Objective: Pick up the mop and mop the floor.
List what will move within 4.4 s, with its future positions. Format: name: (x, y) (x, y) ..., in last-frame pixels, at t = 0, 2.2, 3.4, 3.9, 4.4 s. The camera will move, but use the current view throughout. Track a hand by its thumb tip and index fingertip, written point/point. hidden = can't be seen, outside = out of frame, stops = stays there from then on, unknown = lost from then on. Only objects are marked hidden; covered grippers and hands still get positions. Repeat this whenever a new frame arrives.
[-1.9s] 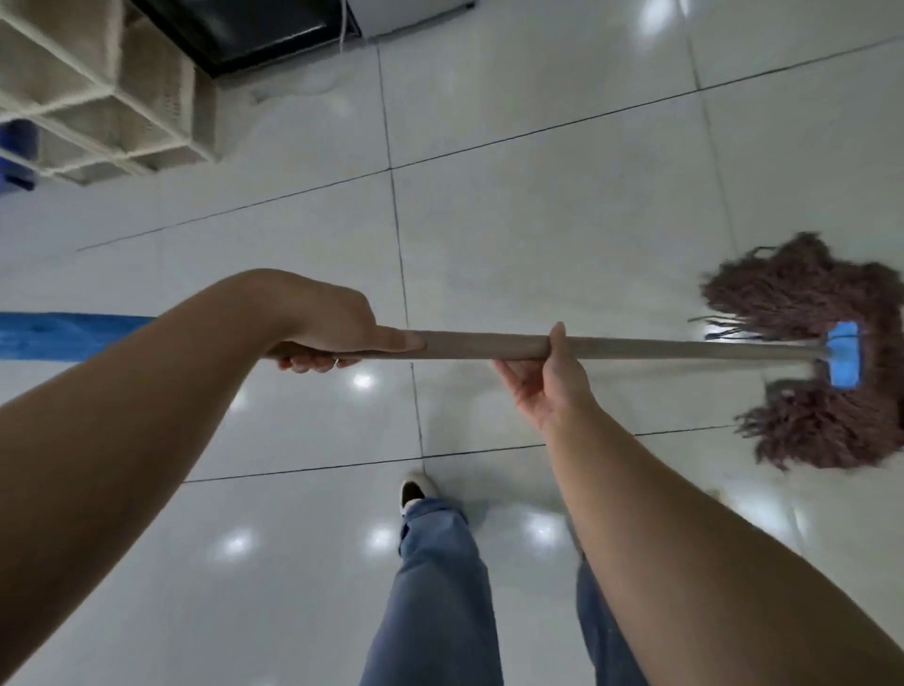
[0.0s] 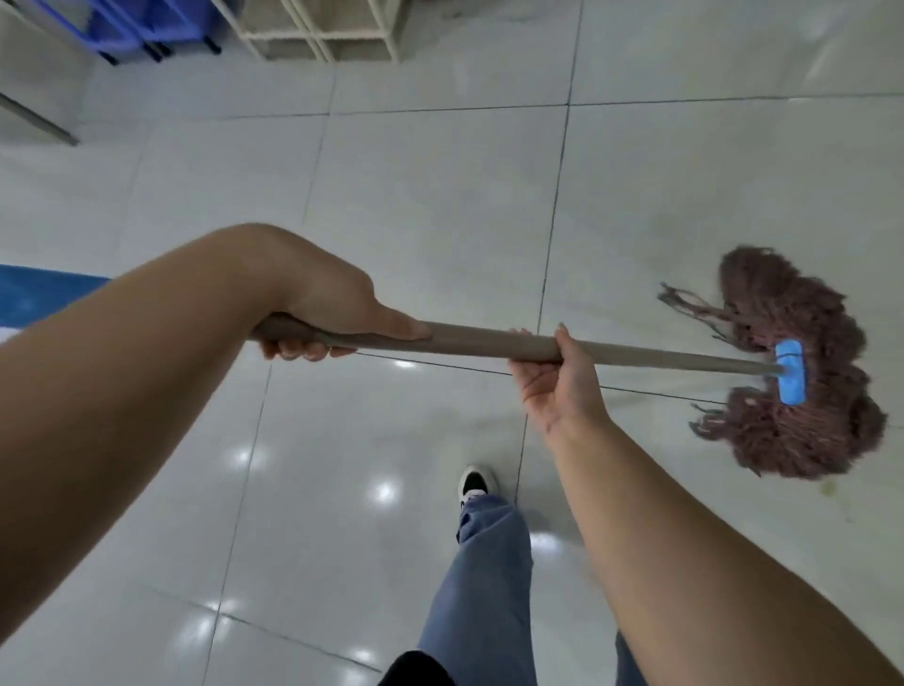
string mop with blue grip: (593, 354) (705, 625) outside outside outside
left hand: (431, 340)/(336, 361) (545, 643)/(452, 664) outside unknown
right hand: (549, 322)/(542, 333) (681, 552)/(652, 564) (527, 672)/outside (374, 676)/outside (826, 682)/(791, 678)

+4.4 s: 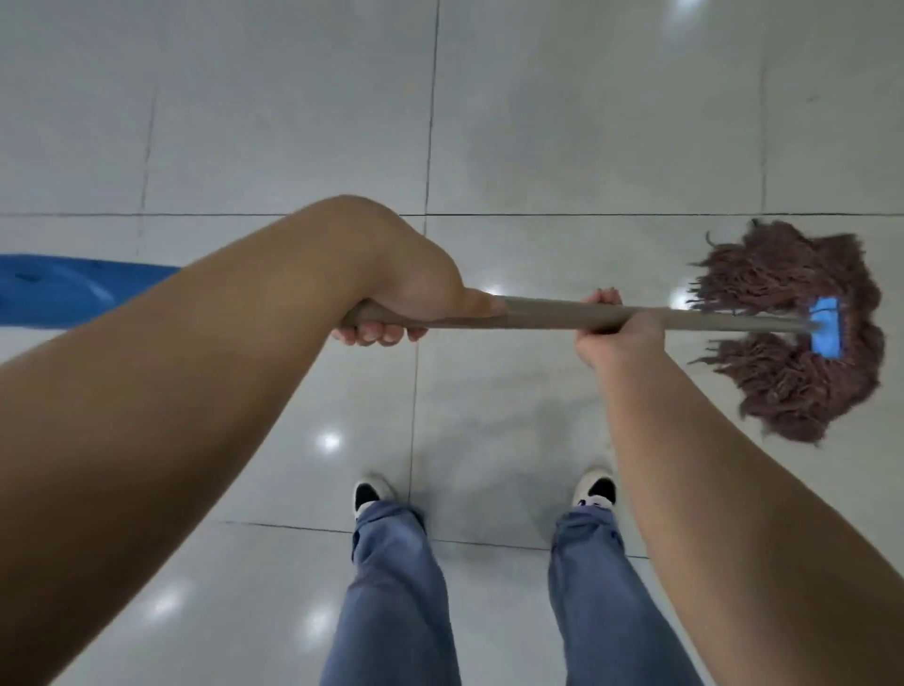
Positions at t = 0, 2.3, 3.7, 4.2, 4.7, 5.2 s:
string mop with blue grip: (629, 318) outside (157, 577) (688, 614) outside outside
left hand: (499, 311)/(401, 338) outside outside (559, 643)/(468, 674) (882, 573)/(855, 640) outside
right hand: (642, 295)/(608, 286) (285, 523)/(250, 559) (257, 503)/(214, 516) (660, 547)/(610, 546) outside/(864, 491) outside

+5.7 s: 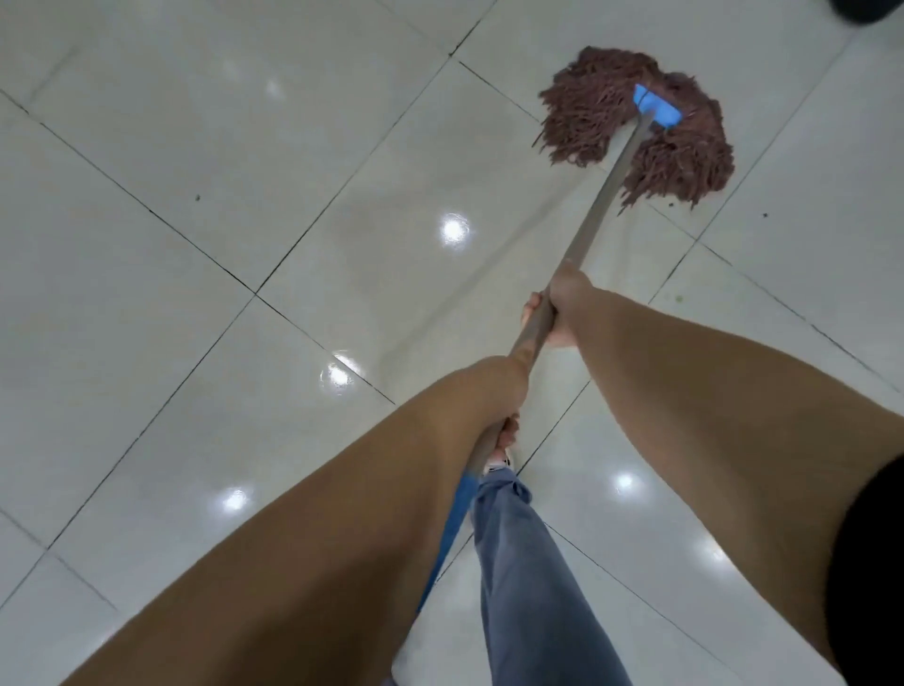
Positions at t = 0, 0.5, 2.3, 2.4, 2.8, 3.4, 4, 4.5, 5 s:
string mop with blue grip: (572, 259) (519, 331) (703, 314) (676, 350) outside outside (799, 469) outside outside
left hand: (533, 332)/(517, 406) (477, 415)/(445, 494) (641, 385)/(615, 425) (614, 438)/(591, 496) outside outside (746, 557)/(715, 615) outside outside
right hand: (557, 263)/(535, 288) (502, 319)/(487, 348) (671, 312)/(654, 324) (644, 346)/(631, 361) (399, 631)/(374, 673) outside (741, 433)/(734, 455) outside outside

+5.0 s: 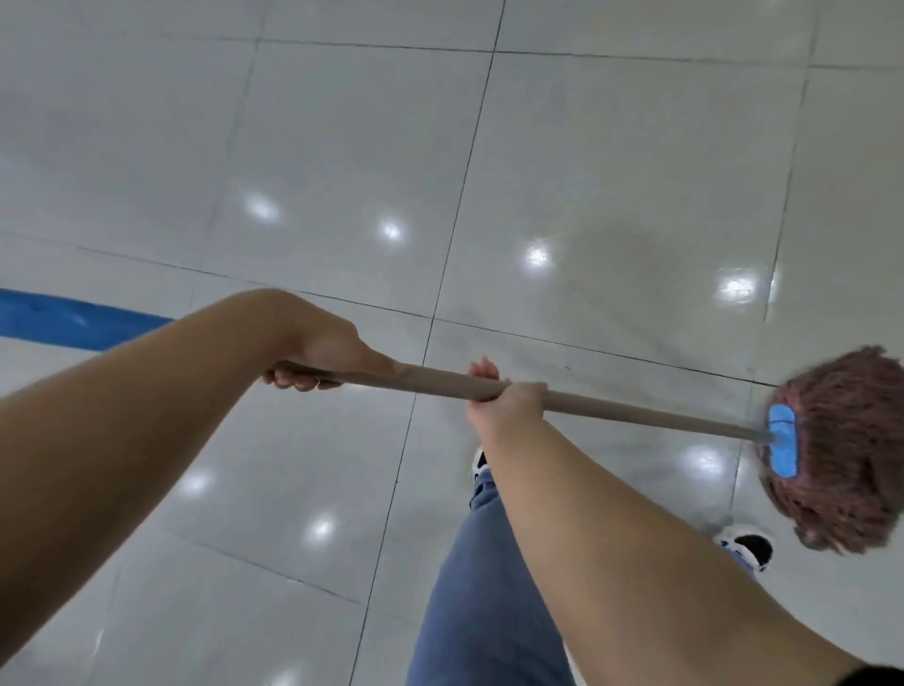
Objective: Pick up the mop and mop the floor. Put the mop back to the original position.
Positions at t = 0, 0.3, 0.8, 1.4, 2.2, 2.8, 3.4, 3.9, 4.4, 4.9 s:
string mop with blue grip: (558, 402) (728, 423) outside outside outside outside outside hidden hidden hidden
left hand: (405, 373)/(320, 378) (591, 387)/(514, 386) outside outside outside outside outside unknown
right hand: (534, 371)/(497, 374) (687, 387)/(654, 388) outside outside outside outside outside outside unknown

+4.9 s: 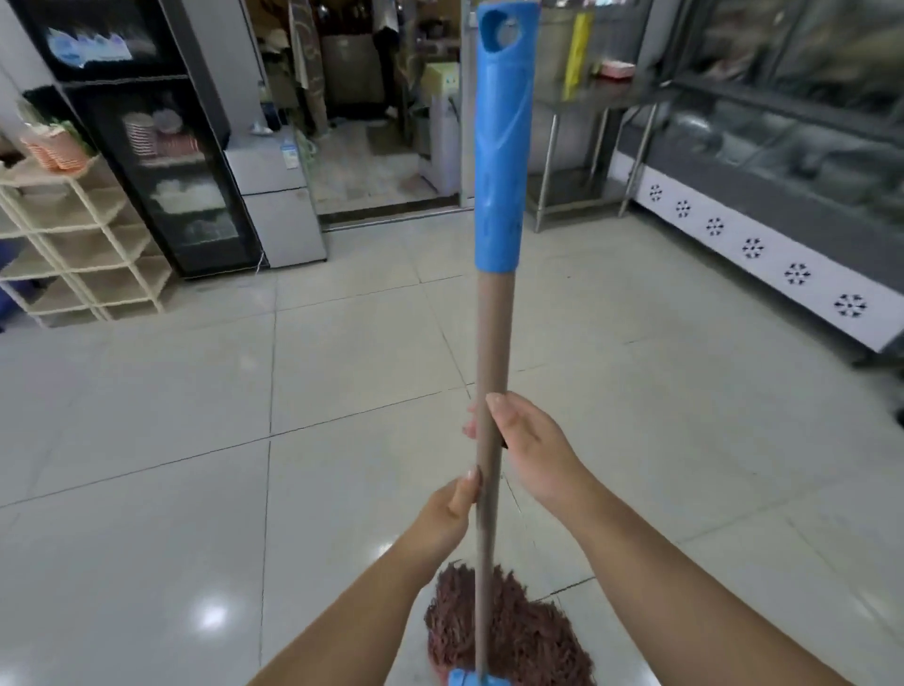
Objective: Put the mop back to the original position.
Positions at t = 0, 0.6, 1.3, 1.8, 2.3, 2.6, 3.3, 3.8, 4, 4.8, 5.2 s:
string mop with blue grip: (489, 453) (853, 386) outside outside outside outside outside outside outside outside outside
left hand: (471, 460)/(498, 477) (841, 374)/(830, 419) outside outside outside outside outside outside outside outside outside
right hand: (483, 387)/(465, 413) outside outside outside unknown

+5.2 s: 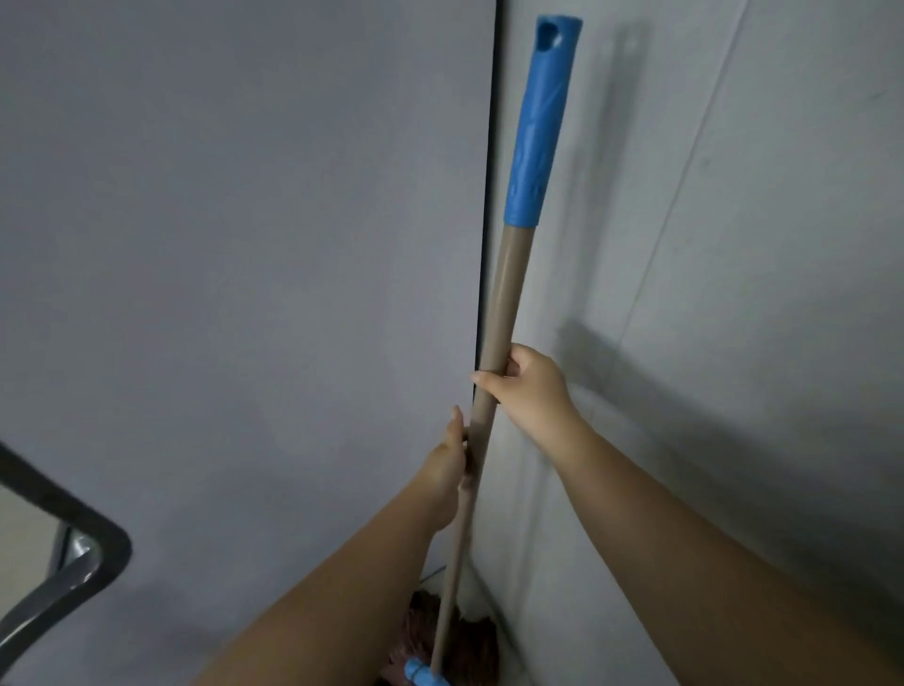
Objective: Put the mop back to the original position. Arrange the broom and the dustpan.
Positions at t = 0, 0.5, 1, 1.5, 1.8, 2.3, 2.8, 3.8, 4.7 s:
string mop with blue grip: (480, 424) (351, 334) (447, 318) (497, 417) (513, 414) (508, 445) (479, 521) (479, 521) hidden
left hand: (456, 404)/(490, 433) (338, 269)/(392, 334) (447, 263)/(472, 333) (477, 386)/(495, 395) (472, 393)/(486, 394) (441, 429)/(460, 438) outside outside outside
right hand: (464, 371)/(472, 362) (290, 197)/(306, 179) (446, 177)/(458, 179) (487, 362)/(493, 358) (512, 351)/(514, 364) (489, 399)/(491, 442) (310, 616)/(314, 675) outside outside

